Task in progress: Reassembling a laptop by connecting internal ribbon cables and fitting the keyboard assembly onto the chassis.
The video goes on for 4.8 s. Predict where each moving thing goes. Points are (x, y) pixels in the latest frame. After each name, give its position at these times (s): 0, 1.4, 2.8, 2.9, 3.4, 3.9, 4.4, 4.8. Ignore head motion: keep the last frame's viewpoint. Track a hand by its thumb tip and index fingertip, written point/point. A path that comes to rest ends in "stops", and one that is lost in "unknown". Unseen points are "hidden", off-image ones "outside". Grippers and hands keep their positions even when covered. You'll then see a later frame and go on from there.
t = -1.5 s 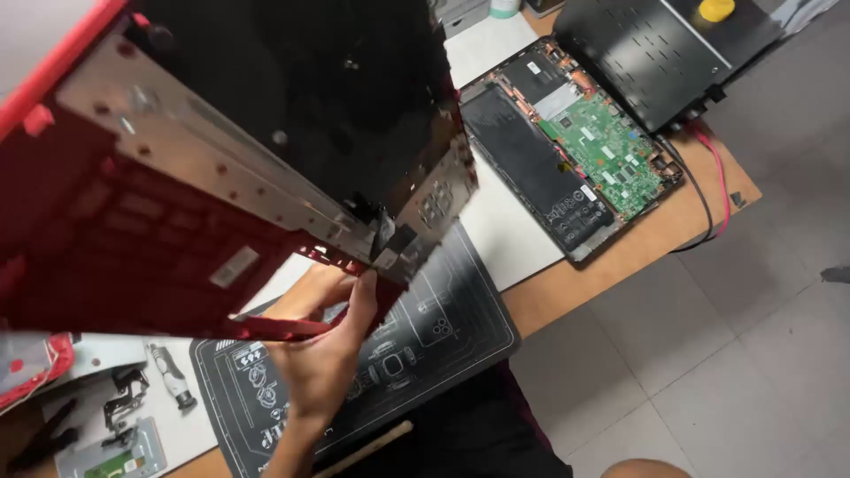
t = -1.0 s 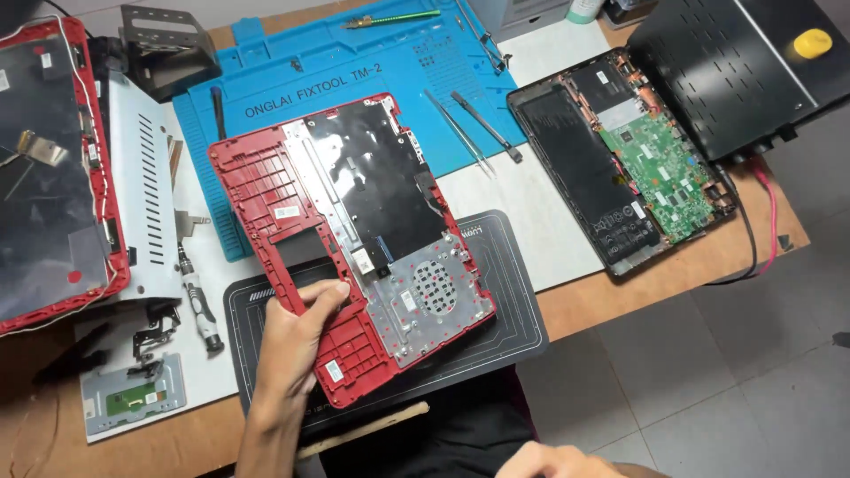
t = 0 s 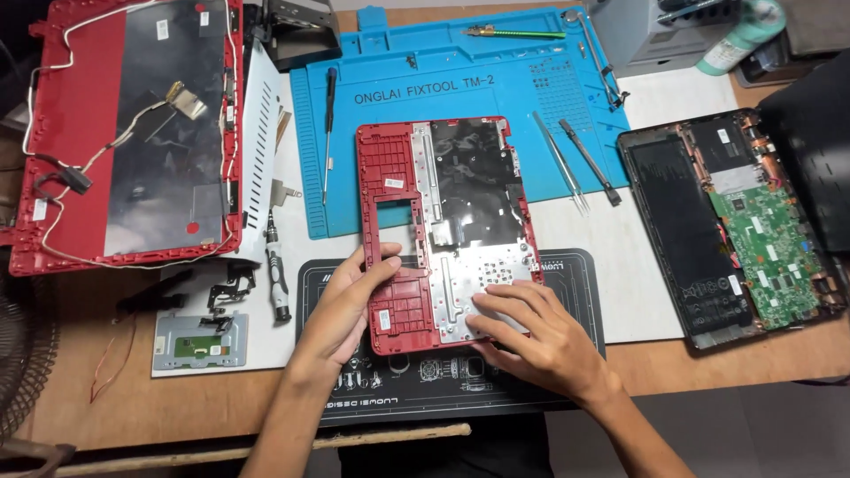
red laptop keyboard top case: (449, 235) (446, 218) (446, 218) (446, 218) (446, 218) (447, 213) (547, 252) (449, 182)
touchpad module: (201, 341) (191, 342) (357, 295) (454, 268) (531, 258) (568, 234) (607, 256) (653, 282)
left hand: (399, 259)/(404, 243) (241, 345)/(148, 333) (306, 332)/(302, 316) (336, 295)/(339, 276) (362, 234)/(352, 207) (368, 229)/(368, 201) (430, 254)/(451, 230) (494, 289)/(544, 280)
right hand: (473, 338)/(470, 317) (426, 358)/(412, 318) (380, 303)/(368, 282) (464, 264)/(450, 242) (541, 238)/(528, 251) (592, 226)/(572, 217) (632, 253)/(622, 237) (664, 268)/(653, 264)

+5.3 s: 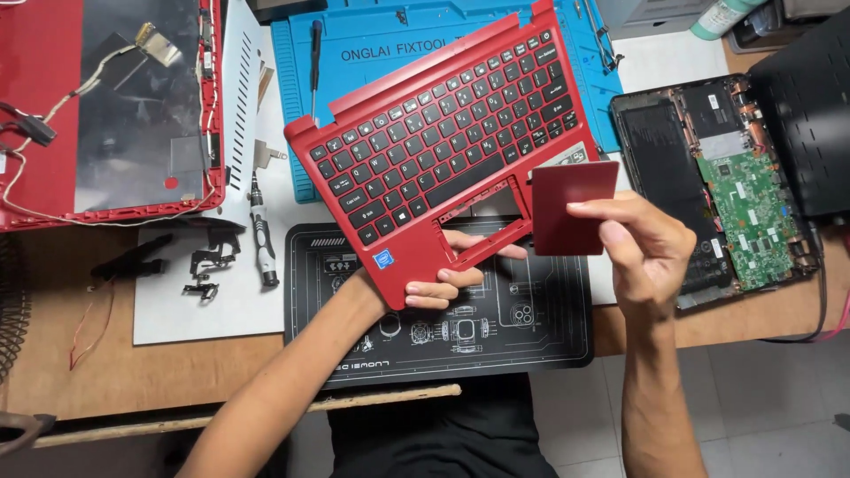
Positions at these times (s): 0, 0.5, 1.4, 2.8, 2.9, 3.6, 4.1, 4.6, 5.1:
red laptop keyboard top case: (445, 153) (441, 160) (439, 162) (521, 193) (507, 202) (455, 175) (457, 175) (455, 183) (454, 183)
touchpad module: (571, 208) (480, 228) (463, 232) (439, 201) (433, 214) (406, 185) (411, 176) (407, 189) (405, 187)
left hand: (478, 247)/(522, 253) (470, 231)/(516, 250) (458, 214)/(489, 246) (447, 200)/(444, 169) (442, 210)/(443, 182) (397, 144)/(404, 137) (396, 135)/(407, 127) (381, 162)/(376, 136) (385, 164)/(369, 146)
right hand: (604, 224)/(579, 203) (483, 208)/(466, 203) (467, 212)/(464, 198) (651, 203)/(589, 156) (623, 193)/(578, 163) (516, 145)/(535, 112) (522, 153)/(535, 130) (500, 137)/(498, 124) (344, 64)/(305, 60)

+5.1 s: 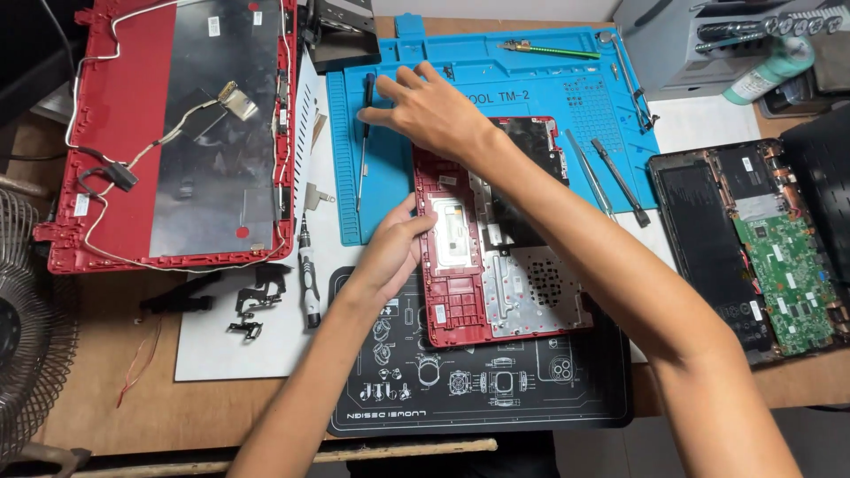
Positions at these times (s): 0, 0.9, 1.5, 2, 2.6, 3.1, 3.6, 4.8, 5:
long black screwdriver with blue cap: (364, 137) (697, 54) (682, 121) (654, 122) (649, 122) (599, 161) (568, 188) (561, 195) (559, 195)
left hand: (436, 213)/(416, 192) (444, 214)/(428, 188) (438, 218)/(435, 189) (446, 217)/(421, 166) (453, 215)/(459, 182) (451, 216)/(458, 192) (456, 226)/(460, 217) (460, 221)/(456, 226) (459, 221)/(456, 227)
right hand: (397, 115)/(362, 110) (692, 67)/(709, 56) (698, 128)/(690, 120) (659, 134)/(656, 125) (652, 133)/(648, 123) (630, 153)/(613, 151) (595, 177)/(577, 176) (592, 185)/(573, 182) (589, 189)/(570, 185)

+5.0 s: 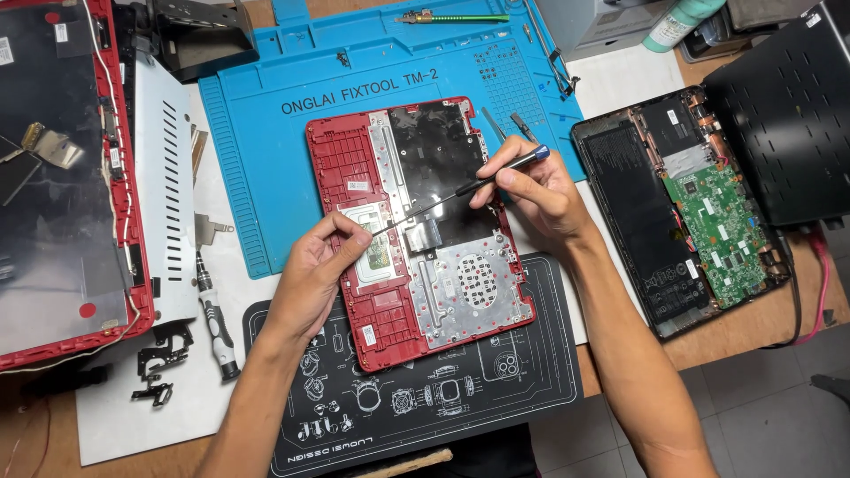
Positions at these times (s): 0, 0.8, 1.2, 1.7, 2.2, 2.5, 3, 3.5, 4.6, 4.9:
long black screwdriver with blue cap: (465, 190) (462, 182) (478, 168) (472, 175) (471, 179) (470, 178) (471, 181) (474, 172) (379, 154) (377, 155)
left hand: (366, 233)/(365, 238) (361, 233)/(361, 238) (330, 210)/(347, 185) (329, 214)/(351, 193) (330, 212)/(352, 193) (330, 211)/(351, 192) (331, 213)/(352, 193) (332, 214)/(353, 193) (345, 232)/(340, 178) (344, 230)/(339, 178)
right hand: (499, 176)/(481, 173) (488, 174)/(487, 154) (511, 153)/(513, 136) (504, 158)/(505, 142) (504, 158)/(504, 145) (505, 158)/(505, 145) (503, 160)/(503, 146) (509, 151)/(509, 138) (392, 141)/(402, 94) (387, 142)/(400, 96)

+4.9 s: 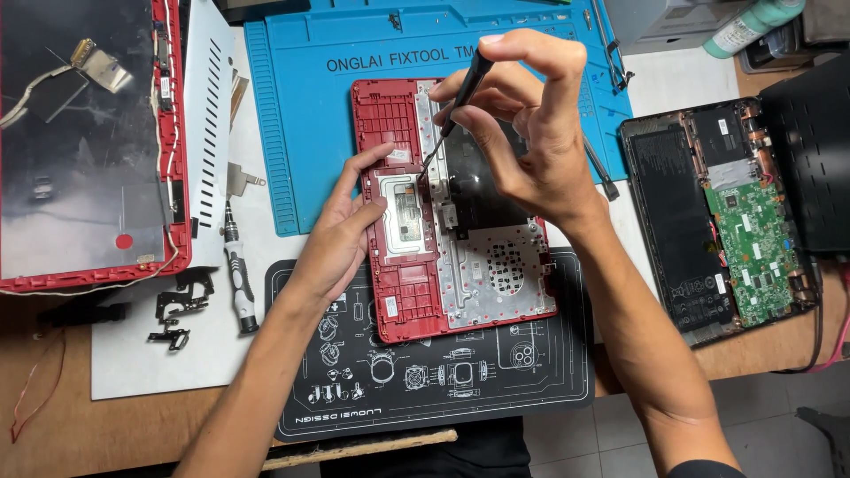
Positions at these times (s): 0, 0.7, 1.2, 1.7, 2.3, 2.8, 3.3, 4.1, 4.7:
long black screwdriver with blue cap: (453, 119) (461, 117) (459, 118) (460, 120) (586, 14) (595, 20) (575, 34) (477, 110) (476, 114)
left hand: (387, 199)/(389, 144) (391, 202)/(393, 147) (391, 204)/(391, 146) (392, 203)/(392, 145) (391, 201)/(394, 148) (399, 196)/(412, 169) (399, 199)/(414, 173) (410, 214)/(408, 210) (404, 211)/(403, 215)
right hand: (462, 109)/(495, 57) (484, 94)/(512, 58) (479, 95)/(501, 61) (472, 101)/(503, 63) outside/(717, 27) outside/(686, 47) outside (496, 65)/(521, 51) (495, 78)/(523, 53)

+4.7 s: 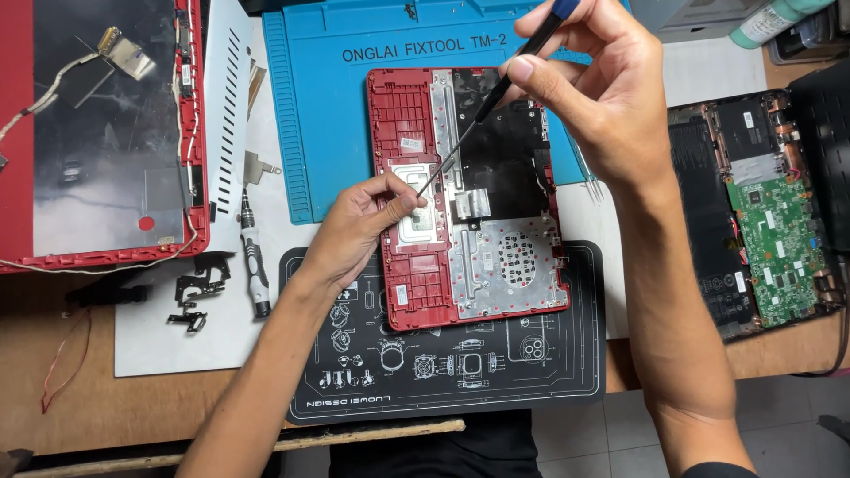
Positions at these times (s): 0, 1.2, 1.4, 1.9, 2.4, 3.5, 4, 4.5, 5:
long black screwdriver with blue cap: (491, 101) (478, 181) (476, 184) (508, 217) (465, 228) (482, 219) (466, 225) (473, 220) (485, 225)
left hand: (417, 200)/(416, 204) (386, 165)/(424, 159) (386, 164)/(426, 160) (386, 164)/(424, 160) (385, 164)/(425, 158) (390, 166)/(425, 160) stops
right hand: (512, 64)/(541, 39) (481, 190)/(472, 156) (481, 195)/(469, 162) (487, 226)/(537, 211) (482, 222)/(451, 197) (470, 224)/(488, 204) (468, 224)/(488, 186) (478, 229)/(485, 198) (473, 239)/(462, 194)

